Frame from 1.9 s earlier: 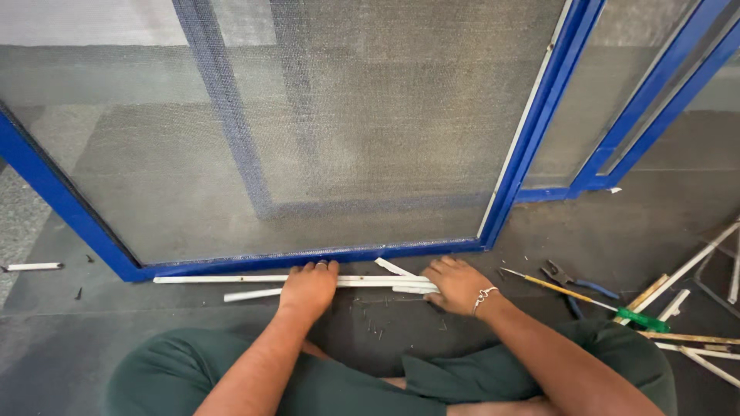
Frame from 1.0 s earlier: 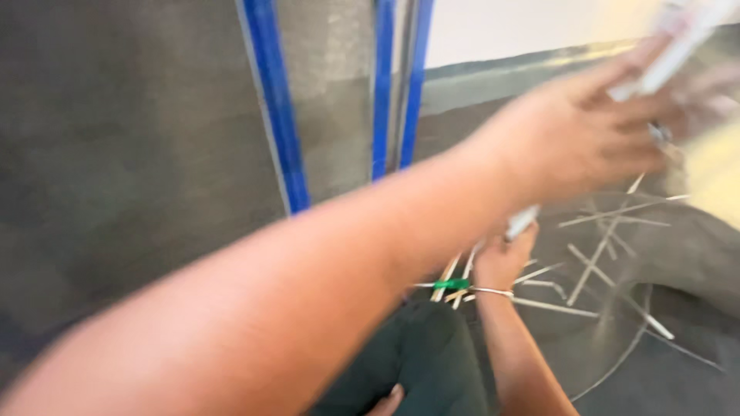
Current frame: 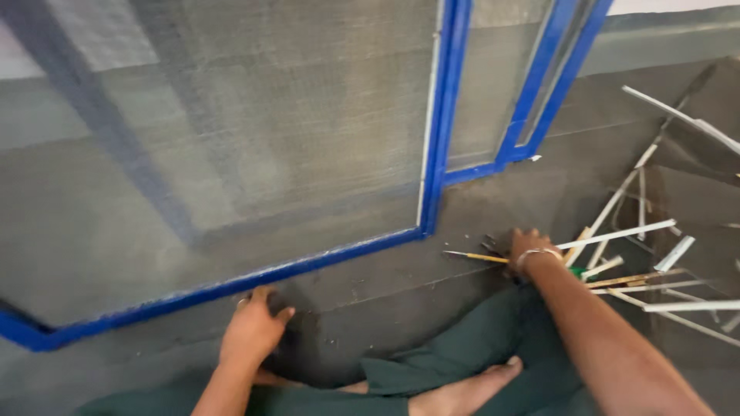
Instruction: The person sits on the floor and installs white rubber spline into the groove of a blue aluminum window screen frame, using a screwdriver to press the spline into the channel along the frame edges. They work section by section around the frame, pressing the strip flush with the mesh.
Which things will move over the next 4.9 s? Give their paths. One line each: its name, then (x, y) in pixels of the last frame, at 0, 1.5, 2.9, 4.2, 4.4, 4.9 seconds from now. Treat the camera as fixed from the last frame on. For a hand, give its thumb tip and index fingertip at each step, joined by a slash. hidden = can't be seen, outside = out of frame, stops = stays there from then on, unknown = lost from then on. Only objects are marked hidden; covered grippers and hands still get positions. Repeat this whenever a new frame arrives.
handful of small dark screws: (358, 310) (358, 310) (306, 305) (319, 305) (331, 301) (354, 293)
left hand: (289, 313)/(268, 288) (314, 344)/(285, 298) (319, 337)/(287, 295) (333, 312)/(327, 293) (347, 312)/(347, 291) (321, 314)/(303, 272)
right hand: (504, 273)/(513, 236) (434, 300)/(438, 278) (342, 298)/(319, 275) (345, 286)/(337, 287) (345, 271)/(341, 280) (363, 270)/(359, 274)

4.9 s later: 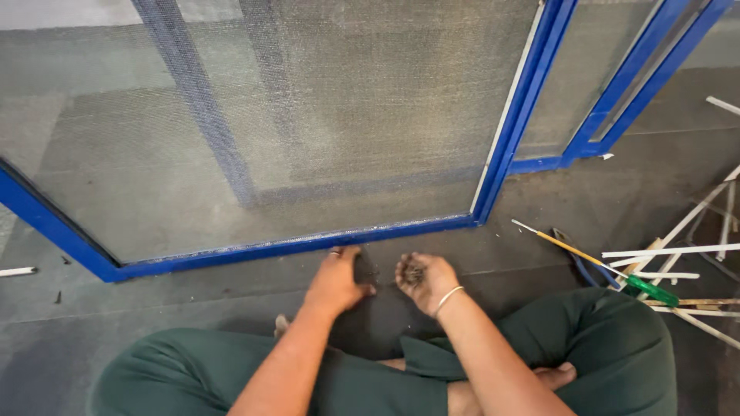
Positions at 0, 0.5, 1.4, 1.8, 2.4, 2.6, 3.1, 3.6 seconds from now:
handful of small dark screws: (413, 273) (400, 282) (404, 282) (407, 280) (411, 276) (403, 280) (421, 281) (530, 240)
left hand: (368, 288)/(354, 245) (366, 288)/(373, 274) (360, 262)/(362, 257) (364, 281)/(350, 276) (366, 258)/(373, 270) (386, 271)/(376, 268) (410, 264)/(403, 259) (352, 246)/(354, 242)
right hand: (413, 252)/(409, 255) (396, 263)/(392, 264) (393, 274)/(388, 272) (395, 337)/(410, 322) (400, 287)/(404, 277) (400, 286)/(400, 280) (427, 259)/(416, 259) (545, 226)/(539, 229)

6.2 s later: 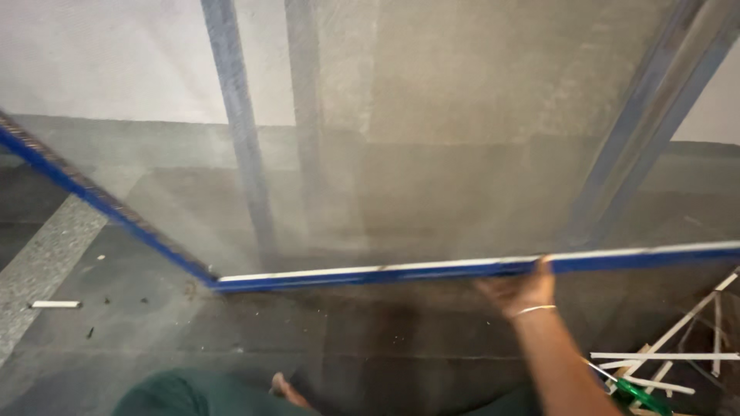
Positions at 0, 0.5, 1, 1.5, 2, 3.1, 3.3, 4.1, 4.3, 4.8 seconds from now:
large blue-framed mesh screen: (405, 133) (377, 150) (364, 174) stops
green-handled screwdriver with yellow shaft: (613, 378) (613, 378) (573, 352) (487, 327) (375, 327) (428, 273) (387, 246) (373, 237) (356, 233) (363, 215)
blue-handled pliers: (579, 370) (579, 370) (579, 370) (483, 329) (356, 351) stops
right hand: (551, 252)/(505, 246) (457, 258)/(435, 274) (561, 360)/(579, 336) (490, 343)/(485, 318) (382, 352)/(379, 328) (448, 266)/(444, 263) (415, 242)/(412, 233) (393, 222)/(395, 220) (361, 210)/(365, 204) (376, 294)/(385, 271)

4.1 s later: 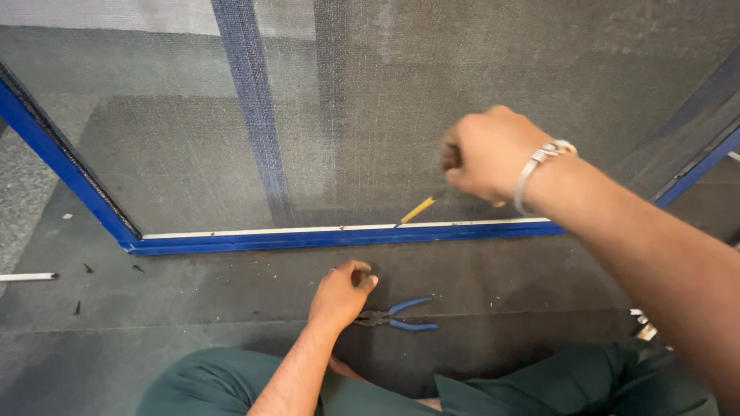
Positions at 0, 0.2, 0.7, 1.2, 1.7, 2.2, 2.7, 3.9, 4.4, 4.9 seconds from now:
green-handled screwdriver with yellow shaft: (435, 198) (421, 196) (425, 164) (442, 157) (452, 159) (430, 155) (439, 158) (430, 153) (416, 155) (456, 187)
blue-handled pliers: (391, 318) (391, 318) (391, 318) (388, 316) (390, 317) (568, 189) (534, 56) (533, 28) (501, 285) (501, 294)
left hand: (375, 275)/(366, 264) (400, 226)/(382, 202) (442, 134)/(432, 160) (447, 130)/(420, 169) (461, 140)/(436, 169) (444, 127)/(431, 153) (455, 134)/(439, 161) (448, 126)/(433, 150) (420, 120)/(413, 146) (457, 132)/(449, 132)
right hand: (455, 174)/(454, 169) (411, 158)/(413, 149) (422, 259)/(433, 232) (406, 335)/(393, 303) (408, 335)/(398, 302) (562, 203)/(563, 172) (537, 59)/(535, 39) (500, 86)/(499, 68) (490, 293)/(496, 279) (413, 95)/(417, 97)

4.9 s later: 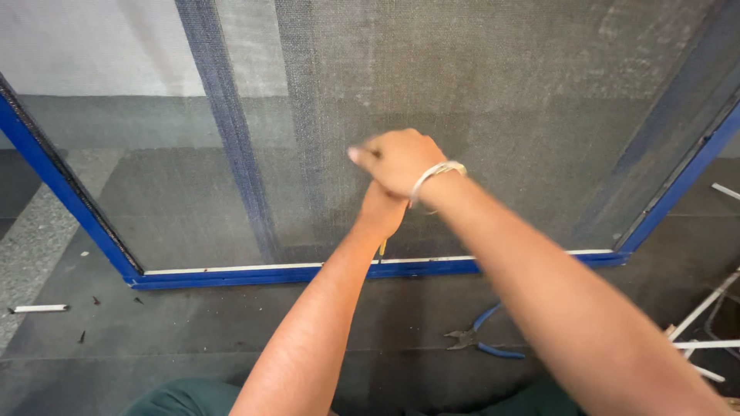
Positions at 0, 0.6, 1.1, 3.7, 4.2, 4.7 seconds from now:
green-handled screwdriver with yellow shaft: (385, 225) (392, 290) (395, 287) (442, 259) (438, 258) (438, 254)
left hand: (416, 176)/(411, 176) (358, 260)/(373, 233) (378, 235)/(391, 214) unknown
right hand: (365, 148)/(373, 149) (386, 340)/(380, 321) (403, 358)/(390, 337) (474, 269)/(466, 262) (465, 267)/(462, 263) (465, 264)/(463, 256)

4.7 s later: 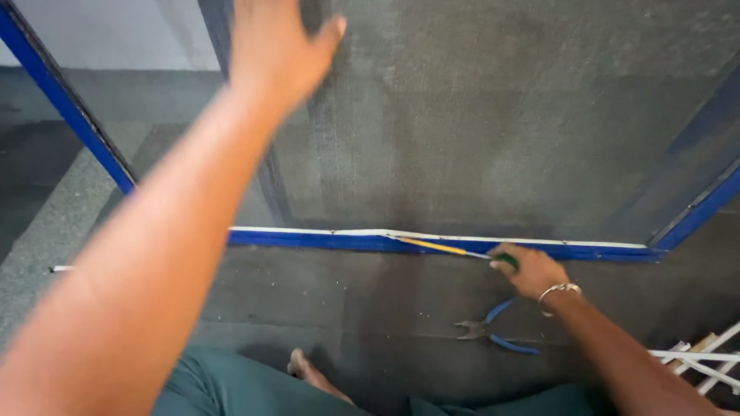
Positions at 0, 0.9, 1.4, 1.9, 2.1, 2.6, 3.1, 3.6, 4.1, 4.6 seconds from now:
green-handled screwdriver with yellow shaft: (462, 252) (468, 241) (465, 255) (415, 217) (459, 254) (461, 268) (462, 267) (454, 274) (478, 270) (454, 257)
right hand: (492, 265)/(491, 256) (516, 255)/(501, 243) (501, 273)/(485, 255) (452, 219)/(454, 211) (492, 275)/(478, 253) (496, 286)/(482, 267) (511, 290)/(483, 268) (497, 295)/(472, 269) (528, 301)/(511, 270) (495, 280)/(479, 254)

